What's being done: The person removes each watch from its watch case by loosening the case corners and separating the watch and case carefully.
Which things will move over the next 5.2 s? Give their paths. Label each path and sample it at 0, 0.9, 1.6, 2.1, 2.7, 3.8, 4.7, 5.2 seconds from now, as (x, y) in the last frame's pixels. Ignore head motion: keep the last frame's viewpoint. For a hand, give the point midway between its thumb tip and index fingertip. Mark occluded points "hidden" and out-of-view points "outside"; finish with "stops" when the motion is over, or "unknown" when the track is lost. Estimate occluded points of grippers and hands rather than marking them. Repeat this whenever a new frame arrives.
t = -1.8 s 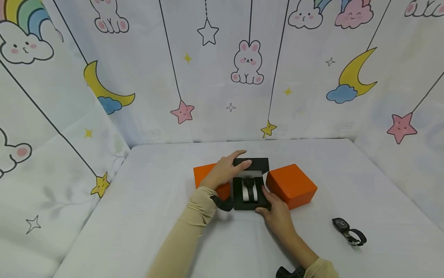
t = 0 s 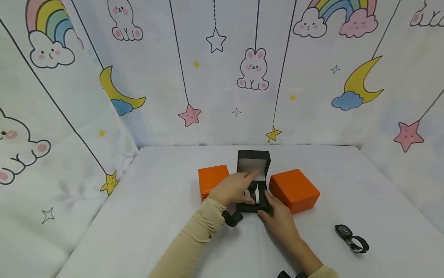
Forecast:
black round-faced watch: (253, 188) (253, 186) (262, 185) (267, 194) (265, 200) (267, 189) (273, 188) (272, 190)
white watch cushion: (254, 194) (253, 192) (260, 191) (265, 199) (263, 204) (263, 192) stops
left hand: (259, 187) (255, 188) (262, 187) (268, 195) (268, 203) (266, 190) stops
right hand: (264, 202) (264, 202) (270, 195) (275, 191) (272, 196) (275, 191) (270, 196) (270, 199)

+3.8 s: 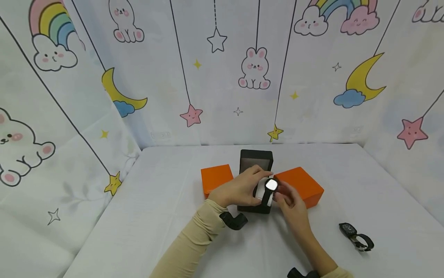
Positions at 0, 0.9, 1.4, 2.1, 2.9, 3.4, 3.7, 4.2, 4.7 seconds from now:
right hand: (278, 190) (272, 195) (273, 198) (275, 201) (275, 203) (273, 204) (272, 205) stops

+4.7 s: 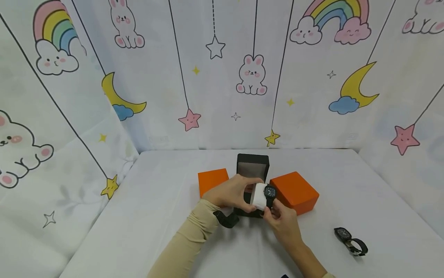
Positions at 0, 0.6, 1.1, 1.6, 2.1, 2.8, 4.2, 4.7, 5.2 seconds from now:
black round-faced watch: (270, 194) (275, 203) (280, 207) (286, 207) (288, 205) (289, 205) (284, 207) stops
white watch cushion: (259, 196) (263, 201) (265, 204) (265, 201) (255, 192) (252, 198) (251, 197) (250, 198) (248, 202)
left hand: (263, 198) (266, 204) (267, 208) (267, 204) (257, 191) (254, 198) (250, 197) (252, 199) (257, 178)
right hand: (266, 207) (273, 196) (279, 202) (280, 201) (283, 200) (282, 199) (284, 203) stops

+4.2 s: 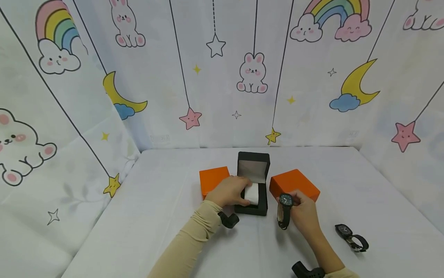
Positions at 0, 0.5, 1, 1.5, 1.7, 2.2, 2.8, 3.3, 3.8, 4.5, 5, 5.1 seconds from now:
black watch box: (253, 183) (253, 183) (253, 183) (253, 184) (252, 185) (250, 190) (251, 195) (250, 197) (254, 187) (253, 184) stops
black round-faced watch: (285, 204) (284, 204) (283, 205) (283, 205) (282, 205) (282, 206) (282, 205) (282, 205) (282, 205) (282, 204) (277, 202) (276, 201)
left hand: (251, 195) (253, 197) (258, 176) (250, 180) (250, 180) (247, 167) (251, 178) (252, 190) (251, 194) (274, 192) (280, 201) (279, 200)

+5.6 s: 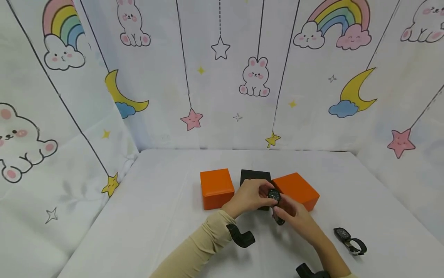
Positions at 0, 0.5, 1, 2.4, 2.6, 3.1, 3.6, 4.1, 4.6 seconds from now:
black round-faced watch: (274, 199) (308, 221) (330, 232) (332, 233) (337, 237) stops
left hand: (277, 197) (293, 211) (294, 216) (292, 217) (294, 208) (303, 202) (296, 198) (292, 196) (291, 195)
right hand: (275, 202) (311, 225) (338, 239) (349, 234) (352, 230) (313, 187) (308, 187) (304, 193) (305, 195)

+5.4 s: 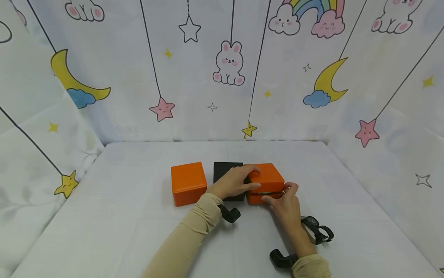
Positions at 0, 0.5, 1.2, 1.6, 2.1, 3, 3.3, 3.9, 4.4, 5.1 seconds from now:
left hand: (262, 180) (259, 175) (265, 185) (266, 184) (265, 182) (266, 163) (264, 153) (264, 147) (256, 146) (266, 185)

